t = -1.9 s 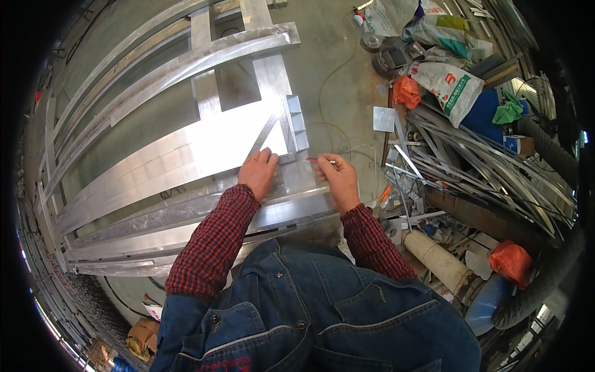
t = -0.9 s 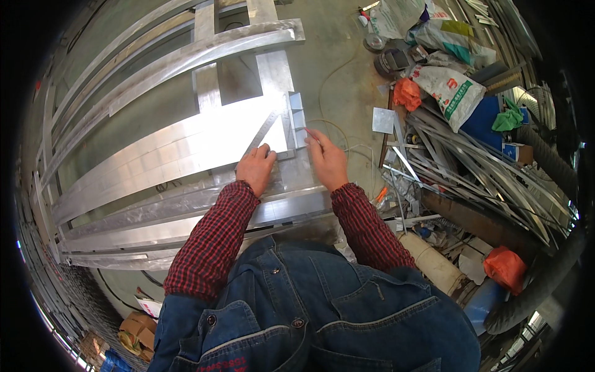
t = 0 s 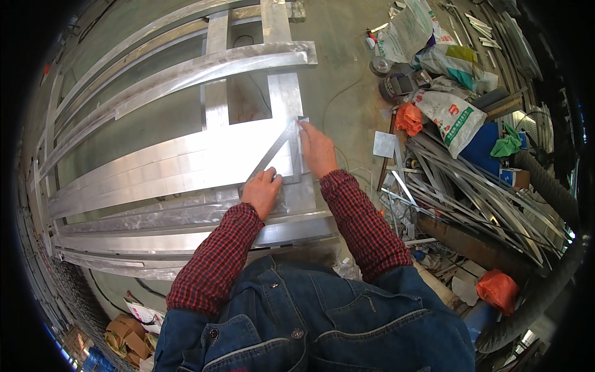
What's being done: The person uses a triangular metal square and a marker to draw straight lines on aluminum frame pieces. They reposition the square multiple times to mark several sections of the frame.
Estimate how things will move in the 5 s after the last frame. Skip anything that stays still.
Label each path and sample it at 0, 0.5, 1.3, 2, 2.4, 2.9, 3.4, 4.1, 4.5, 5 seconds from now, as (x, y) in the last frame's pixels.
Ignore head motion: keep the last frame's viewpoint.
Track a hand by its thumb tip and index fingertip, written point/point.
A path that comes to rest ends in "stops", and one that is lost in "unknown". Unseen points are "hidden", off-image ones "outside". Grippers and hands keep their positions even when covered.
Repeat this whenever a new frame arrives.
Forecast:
triangular metal square: (283, 160) (282, 160) (282, 159) (267, 160) (258, 160) (257, 160) (257, 161) (257, 162) (248, 143) (256, 135)
thin red marker: (301, 126) (301, 125) (301, 130) (312, 191) (304, 184) (298, 187) (297, 188) (301, 189) (311, 188) (310, 196)
left hand: (273, 187)/(278, 179) (272, 188)/(277, 179) (272, 188)/(278, 179) (262, 189)/(266, 179) (253, 187)/(258, 178) (250, 191)/(257, 177) (252, 187)/(257, 177) (251, 189)/(256, 179) (228, 138)/(235, 124) (249, 112)/(251, 109)
right hand: (303, 132)/(302, 124) (303, 131)/(301, 122) (305, 138)/(300, 127) (314, 194)/(313, 189) (302, 187)/(302, 180) (299, 187)/(299, 183) (298, 188)/(298, 184) (303, 190)/(302, 185) (312, 189)/(311, 185) (310, 198)/(309, 193)

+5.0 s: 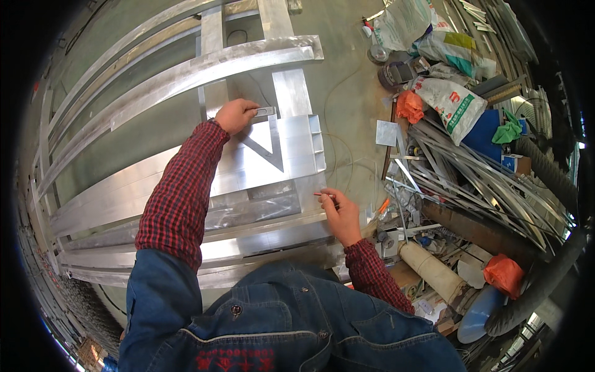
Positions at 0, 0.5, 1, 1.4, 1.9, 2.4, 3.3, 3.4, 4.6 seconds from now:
thin red marker: (324, 195) (312, 182) (312, 177) (312, 175) (312, 176) (311, 175) (287, 127) (286, 127) (307, 173)
left hand: (254, 112)/(255, 108) (258, 123)/(258, 115) (258, 122)/(258, 115) (258, 122)/(258, 115) (257, 122)/(258, 115) (258, 122)/(259, 115) (258, 124)/(257, 115) (258, 124)/(257, 115) (250, 124)/(250, 116)
right hand: (324, 197)/(323, 192) (313, 185)/(311, 181) (313, 179)/(312, 175) (315, 178)/(313, 173) (314, 178)/(313, 173) (313, 178)/(312, 173) (292, 138)/(286, 123) (291, 138)/(285, 123) (311, 179)/(307, 171)

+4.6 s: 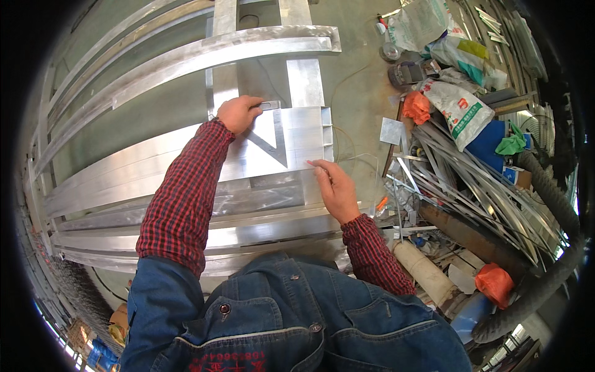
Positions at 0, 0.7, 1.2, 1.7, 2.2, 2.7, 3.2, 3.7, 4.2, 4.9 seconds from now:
triangular metal square: (267, 130) (251, 133) (251, 133) (252, 134) (252, 134) (253, 134) (253, 134) (254, 134) (244, 135) (230, 138)
thin red marker: (315, 166) (295, 165) (279, 144) (273, 127) (273, 126) (270, 123) (267, 119) (271, 139) (270, 160) (256, 157)
left hand: (259, 110)/(260, 102) (241, 114)/(241, 105) unknown
right hand: (319, 172)/(315, 164) (297, 168)/(297, 162) (282, 152)/(279, 139) (278, 143)/(273, 125) (277, 143)/(275, 127) unknown

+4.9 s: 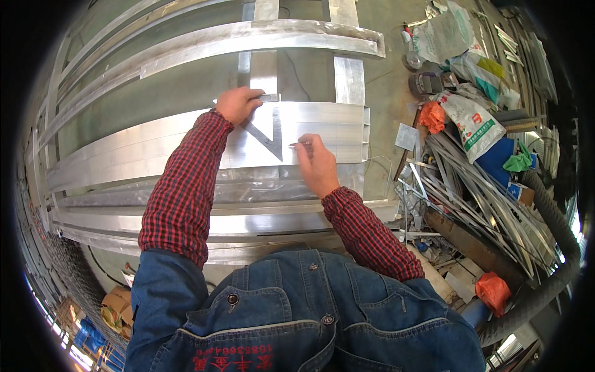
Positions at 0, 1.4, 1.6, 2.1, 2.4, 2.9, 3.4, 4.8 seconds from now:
thin red marker: (298, 145) (299, 143) (298, 143) (296, 143) (296, 143) (296, 143) (296, 143) (286, 109)
right hand: (298, 146)/(302, 141) (299, 144)/(303, 140) (298, 145)/(303, 140) (295, 144)/(301, 139) (295, 145)/(301, 139) (296, 145)/(301, 140) (297, 144)/(302, 139) (290, 123)/(286, 109)

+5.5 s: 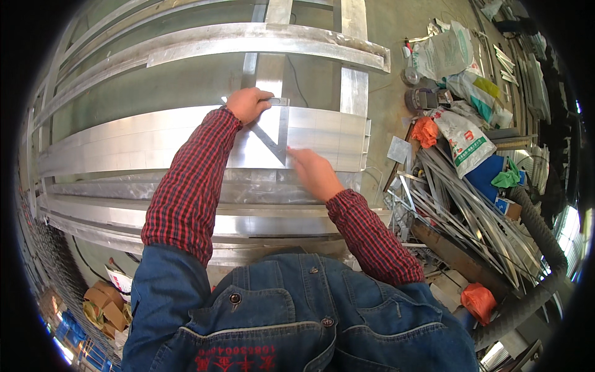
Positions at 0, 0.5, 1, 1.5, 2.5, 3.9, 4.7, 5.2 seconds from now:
triangular metal square: (271, 128) (268, 126) (270, 125) (246, 124) (248, 125) (249, 126) (251, 126) (241, 124)
thin red marker: (291, 151) (307, 175) (293, 179) (266, 173) (254, 187) (275, 125) (267, 140) (254, 170)
left hand: (267, 105)/(270, 96) (265, 104)/(266, 93) (260, 103)/(264, 95) (238, 104)/(241, 96) (240, 105)/(242, 97) (241, 106)/(243, 97) (242, 106)/(244, 97) (233, 104)/(236, 96)
right hand: (296, 163)/(291, 152) (306, 181)/(305, 174) (296, 180)/(298, 177) (258, 178)/(262, 175) (249, 191)/(253, 187) (273, 131)/(275, 122) (270, 152)/(268, 140) (252, 174)/(257, 175)

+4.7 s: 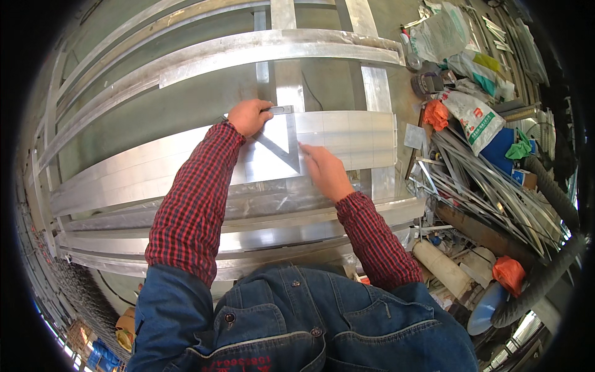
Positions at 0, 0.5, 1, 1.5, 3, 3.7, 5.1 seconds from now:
triangular metal square: (281, 135) (270, 135) (257, 136) stops
thin red marker: (303, 147) (294, 179) (272, 197) (270, 199) (284, 181) (283, 128) (272, 185)
left hand: (269, 116)/(269, 107) (259, 116)/(259, 106) (246, 117)/(246, 109) (244, 117)/(244, 109) (243, 118)/(244, 109) (246, 119)/(246, 110) (247, 118)/(248, 108)
right hand: (309, 159)/(304, 147) (294, 182)/(297, 183) (266, 198)/(277, 199) (263, 201)/(274, 201) (283, 184)/(283, 182) (284, 134)/(282, 123) (269, 184)/(275, 185)

